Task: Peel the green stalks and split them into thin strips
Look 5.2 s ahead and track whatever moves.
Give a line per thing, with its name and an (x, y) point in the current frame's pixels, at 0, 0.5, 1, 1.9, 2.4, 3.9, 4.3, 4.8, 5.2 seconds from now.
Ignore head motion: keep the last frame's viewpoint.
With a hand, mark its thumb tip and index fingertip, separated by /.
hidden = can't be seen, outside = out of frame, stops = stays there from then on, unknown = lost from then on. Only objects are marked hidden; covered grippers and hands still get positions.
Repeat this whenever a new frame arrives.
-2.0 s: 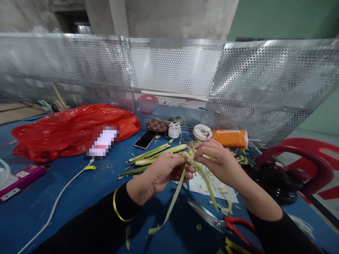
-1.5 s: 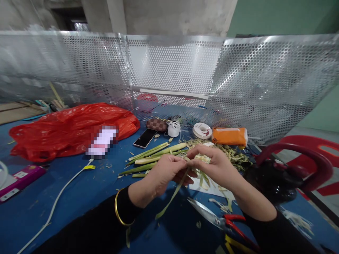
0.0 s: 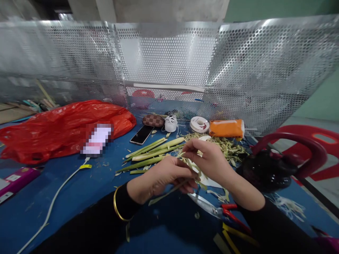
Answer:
thin green leaf strip: (191, 169) (188, 156) (177, 155) (178, 146) (180, 148) (182, 149) (182, 148) (181, 148) (178, 152)
left hand: (199, 176)/(198, 181) (187, 150)/(187, 156) (186, 145)/(183, 145) (179, 137)/(180, 142) (183, 145)/(181, 148) (187, 152)/(187, 156) (186, 151)/(185, 154) (180, 144)/(181, 149) (178, 150)/(179, 151)
right hand: (184, 153)/(185, 154) (193, 158)/(195, 160) (176, 162)/(180, 169) (184, 156)/(194, 170) (186, 149)/(187, 157) (181, 146)/(181, 151) (182, 145)/(184, 150) (183, 150)/(184, 152) (184, 156)/(183, 158)

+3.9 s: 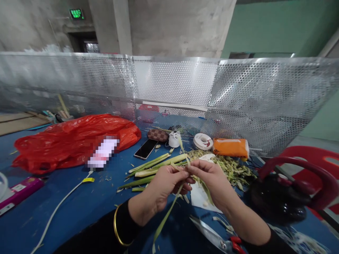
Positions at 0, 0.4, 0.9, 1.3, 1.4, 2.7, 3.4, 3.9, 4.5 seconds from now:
left hand: (193, 172)/(193, 176) (192, 171)/(191, 174) (187, 164)/(188, 168) (185, 170)/(185, 170) (185, 171)/(186, 171) (194, 179)/(194, 178) (192, 167)/(190, 171) (194, 176)/(195, 175) (195, 175)/(195, 180)
right hand: (187, 165)/(187, 170) (189, 164)/(190, 170) (190, 170)/(190, 172) (191, 177)/(191, 179) (190, 177)/(190, 180) (191, 166)/(197, 174) (190, 173)/(193, 179) (191, 164)/(192, 172) (196, 161)/(198, 167)

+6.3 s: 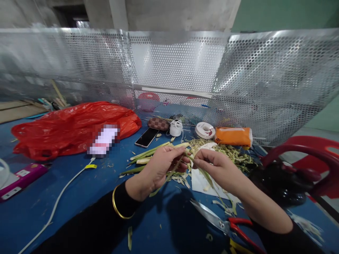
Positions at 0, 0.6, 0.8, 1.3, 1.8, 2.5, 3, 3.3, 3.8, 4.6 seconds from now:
thin green leaf strip: (190, 157) (194, 159) (193, 159) (195, 186) (177, 158) (176, 162) (185, 157) (189, 154) (187, 155) (183, 157)
left hand: (184, 147)/(188, 155) (195, 157)/(193, 164) (195, 159)/(192, 165) (198, 180)/(200, 187) (183, 148)/(184, 153) (180, 146)/(182, 148) (188, 152)/(190, 156) (187, 153)/(190, 156) (181, 151)/(185, 152) (185, 154)/(186, 156)
right hand: (195, 160)/(199, 168) (196, 154)/(191, 151) (193, 156)/(194, 164) (183, 160)/(185, 164) (182, 176)/(180, 180) (184, 172)/(179, 170) (189, 164)/(185, 167) (193, 151)/(193, 157) (188, 154)/(193, 158) (190, 165)/(184, 167)

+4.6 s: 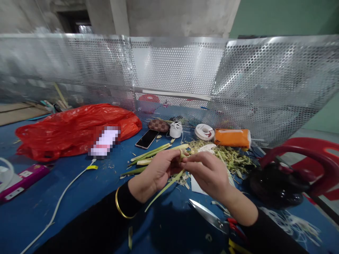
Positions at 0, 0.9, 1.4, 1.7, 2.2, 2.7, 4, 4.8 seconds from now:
thin green leaf strip: (182, 158) (189, 156) (192, 159) (191, 159) (191, 156) (189, 152) (193, 157) (192, 161)
left hand: (184, 154)/(186, 157) (192, 157)/(191, 162) (195, 160)/(192, 165) (195, 162)/(192, 167) (189, 157)/(188, 163) (186, 155)/(184, 160) (188, 157)/(185, 162) (190, 161)/(192, 165)
right hand: (189, 165)/(183, 167) (192, 153)/(191, 160) (193, 151)/(194, 158) (191, 152)/(196, 162) (202, 155)/(198, 151) (206, 148)/(202, 148) (210, 156)/(202, 142) (205, 159)/(204, 166)

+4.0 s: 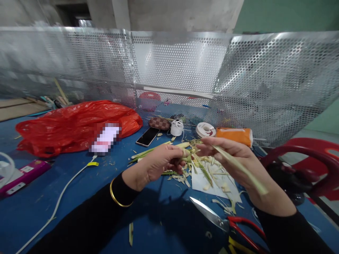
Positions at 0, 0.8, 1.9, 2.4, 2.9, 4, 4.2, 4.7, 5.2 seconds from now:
thin green leaf strip: (195, 155) (194, 159) (190, 163) (189, 163) (196, 179) (204, 188) (204, 188) (205, 184) (205, 185)
left hand: (189, 155)/(187, 160) (192, 159)/(194, 164) (202, 168)/(199, 173) (195, 175)/(196, 177) (193, 183)/(197, 186) (208, 200)/(214, 203) (209, 197)/(216, 202) (202, 186)/(212, 194) (208, 184)/(213, 194)
right hand: (212, 155)/(204, 140) (207, 157)/(206, 164) (191, 162)/(188, 164) (192, 160)/(195, 167) (191, 169)/(192, 174) (200, 145)/(201, 151) (195, 148)/(196, 153) (196, 146)/(197, 151) (194, 149)/(192, 153)

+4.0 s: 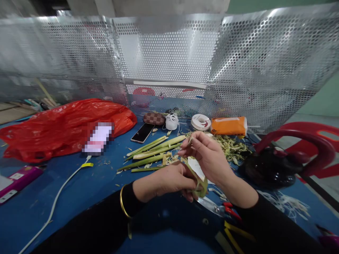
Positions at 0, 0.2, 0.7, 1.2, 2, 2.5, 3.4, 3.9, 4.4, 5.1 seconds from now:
thin green leaf strip: (197, 180) (197, 180) (198, 175) (198, 177) (181, 143) (183, 143) (183, 144) (184, 147) (184, 150) (184, 143)
left hand: (202, 191)/(208, 193) (203, 188)/(209, 191) (195, 178)/(204, 185) (201, 175)/(207, 184) (188, 149)/(185, 147) (186, 145)/(182, 148) (178, 142)/(182, 143) (174, 140)/(176, 152) (178, 144)/(180, 152) (179, 140)/(182, 139)
right hand: (191, 137)/(192, 144) (186, 141)/(188, 146) (188, 138)/(189, 144) (186, 142)/(184, 146) (186, 148)/(189, 156) (190, 142)/(191, 149) (187, 142)/(191, 147) (196, 140)/(203, 153) (188, 141)/(192, 150) (190, 138)/(190, 144)

